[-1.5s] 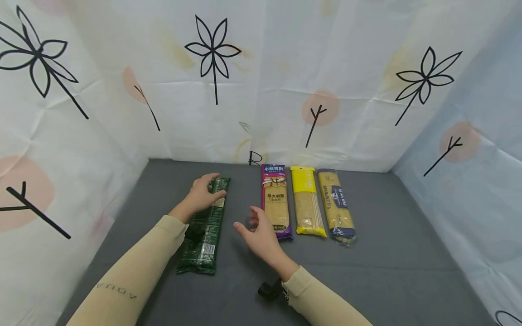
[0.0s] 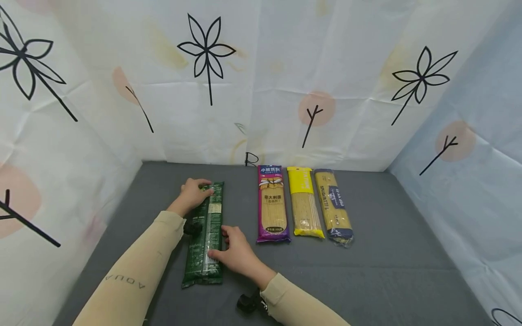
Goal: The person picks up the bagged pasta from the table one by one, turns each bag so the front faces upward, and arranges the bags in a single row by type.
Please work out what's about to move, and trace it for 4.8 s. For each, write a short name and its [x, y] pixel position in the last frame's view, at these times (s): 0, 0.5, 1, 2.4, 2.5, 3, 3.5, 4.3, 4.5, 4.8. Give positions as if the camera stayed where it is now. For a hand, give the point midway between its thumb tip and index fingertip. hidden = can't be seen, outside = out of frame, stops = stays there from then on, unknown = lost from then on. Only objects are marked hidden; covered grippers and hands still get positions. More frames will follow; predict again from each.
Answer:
green and red spaghetti bag: [205, 232] [205, 232] [212, 225] [232, 207] [233, 206] [241, 196] [236, 186] [232, 189] stops
left hand: [210, 188] [209, 189] [208, 177] [218, 164] [217, 163] [217, 161] [213, 163] [210, 170] stops
right hand: [212, 240] [212, 240] [219, 231] [240, 214] [241, 213] [250, 208] [254, 204] [248, 213] stops

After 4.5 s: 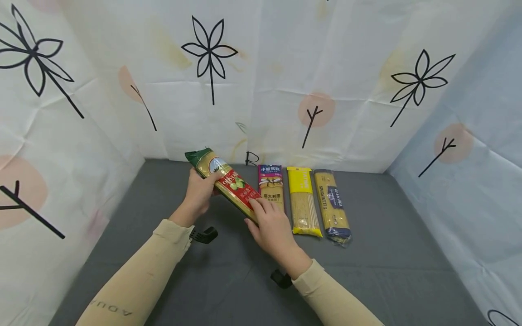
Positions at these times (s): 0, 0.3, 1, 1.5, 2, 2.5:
green and red spaghetti bag: [230, 185] [231, 188] [230, 202] [230, 212] [227, 206] [226, 207]
left hand: [211, 166] [213, 166] [220, 170] [224, 195] [220, 194] [217, 201]
right hand: [245, 212] [245, 213] [244, 219] [238, 223] [233, 218] [233, 218]

